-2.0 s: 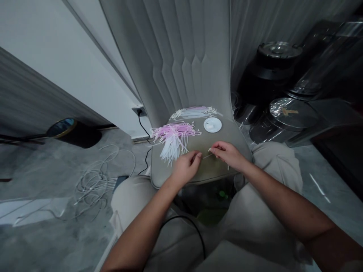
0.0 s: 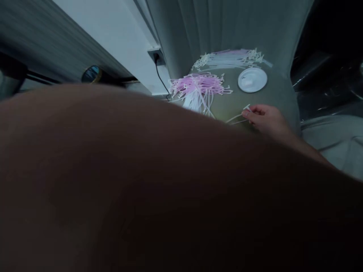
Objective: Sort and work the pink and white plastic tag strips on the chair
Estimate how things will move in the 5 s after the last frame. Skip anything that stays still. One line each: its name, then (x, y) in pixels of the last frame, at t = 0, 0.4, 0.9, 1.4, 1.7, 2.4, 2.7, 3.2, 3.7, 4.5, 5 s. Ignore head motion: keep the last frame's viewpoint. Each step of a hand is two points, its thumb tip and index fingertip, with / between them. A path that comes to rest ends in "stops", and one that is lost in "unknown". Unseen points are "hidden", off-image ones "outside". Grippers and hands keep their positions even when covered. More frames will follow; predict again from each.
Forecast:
pink plastic tag strip: (234, 118) (236, 111) (243, 103) (238, 111) (240, 114) (239, 110) (239, 111) (239, 112) (240, 112) (240, 108) (241, 101)
translucent white strip with T-shaped tip: (248, 108) (257, 105) (269, 116) (251, 108) (252, 109) (259, 103) (280, 78) (263, 70) (256, 78) (295, 66) (277, 52)
right hand: (245, 112)/(248, 117) (250, 107)/(252, 113) (257, 103)/(257, 108) (243, 112)/(244, 117) (245, 112)/(244, 116) (261, 101)/(257, 107) (279, 77)/(277, 81) (262, 71)/(260, 71) (256, 79)/(254, 80) (280, 54)/(278, 53) (276, 55)/(272, 56)

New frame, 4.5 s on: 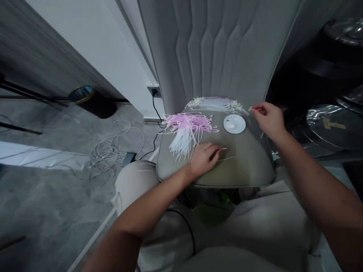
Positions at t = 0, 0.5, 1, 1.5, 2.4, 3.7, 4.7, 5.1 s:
pink plastic tag strip: (222, 149) (223, 143) (224, 136) (225, 130) (219, 142) (221, 146) stops
translucent white strip with T-shaped tip: (260, 121) (246, 111) (250, 107) hidden hidden hidden hidden hidden
translucent white plastic strip: hidden hidden hidden (251, 109) (234, 155) (229, 150) (226, 148) (226, 148)
left hand: (218, 153)/(221, 150) (226, 120)/(224, 120) (228, 123)/(228, 125) (229, 127)/(226, 128) (217, 144)/(221, 144) (220, 147)/(221, 153) stops
right hand: (249, 111)/(247, 110) (246, 113)/(243, 112) (251, 109)/(247, 108) (252, 112)/(247, 107) (226, 142)/(225, 143) (222, 140)/(221, 143) stops

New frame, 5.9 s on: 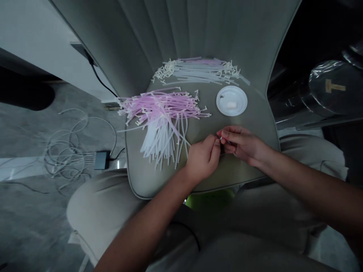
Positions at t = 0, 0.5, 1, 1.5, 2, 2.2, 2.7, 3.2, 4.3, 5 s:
translucent white plastic strip: (229, 144) (229, 144) (228, 144) (231, 137) (234, 140) (233, 141) (233, 142) (233, 142) hidden (249, 149)
left hand: (218, 142)/(218, 149) (218, 142)/(217, 150) (220, 143)/(219, 149) (216, 139)/(221, 138) (217, 137)/(218, 149) (220, 139)/(220, 151) (220, 139)/(220, 151) (220, 140)/(221, 149) (221, 139)/(219, 150) (227, 140)/(224, 137)
right hand: (220, 132)/(219, 136) (218, 133)/(220, 138) (219, 133)/(219, 137) (227, 127)/(226, 130) (224, 130)/(223, 132) (223, 131)/(221, 135) (223, 131)/(222, 136) (223, 130)/(223, 136) (220, 132)/(222, 137) (225, 132)/(224, 134)

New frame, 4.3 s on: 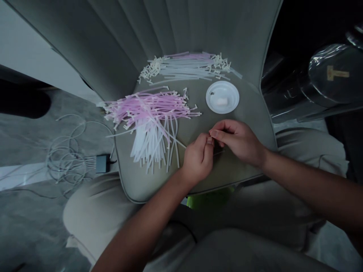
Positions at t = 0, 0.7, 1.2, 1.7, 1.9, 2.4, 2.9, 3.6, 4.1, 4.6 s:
translucent white plastic strip: hidden (240, 149) (233, 144) (226, 140) (226, 141) (225, 142) hidden hidden hidden hidden
left hand: (211, 140)/(211, 151) (217, 140)/(215, 136) (216, 140)/(216, 140) (213, 140)/(215, 147) stops
right hand: (209, 132)/(212, 137) (214, 132)/(214, 134) (214, 130)/(227, 146) (215, 124)/(226, 143) (212, 126)/(223, 143) stops

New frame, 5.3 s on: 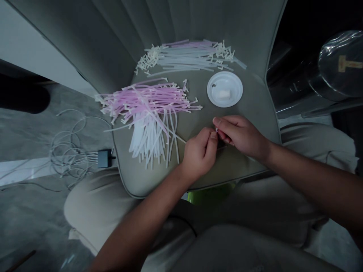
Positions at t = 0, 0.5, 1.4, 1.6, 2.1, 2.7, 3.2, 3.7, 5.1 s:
translucent white plastic strip: hidden hidden (227, 140) (228, 142) (235, 147) (236, 149) (236, 151) (236, 148) (246, 159)
right hand: (212, 118)/(224, 138) (212, 123)/(225, 139) (213, 122)/(224, 140) (213, 121)/(224, 141) (214, 117)/(224, 139) (212, 119)/(223, 140) (211, 122)/(222, 141) (215, 116)/(224, 138) (213, 126)/(226, 141)

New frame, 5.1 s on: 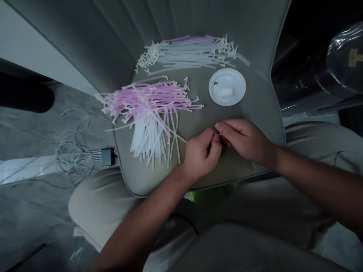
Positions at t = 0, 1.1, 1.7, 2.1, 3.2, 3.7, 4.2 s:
translucent white plastic strip: (249, 160) (251, 161) (251, 162) (249, 161) (243, 157) stops
right hand: (215, 126)/(228, 141) (214, 125)/(226, 141) (215, 126)/(226, 142) (215, 136)/(233, 150) (216, 122)/(226, 143) (218, 120)/(227, 141) (218, 118)/(225, 140)

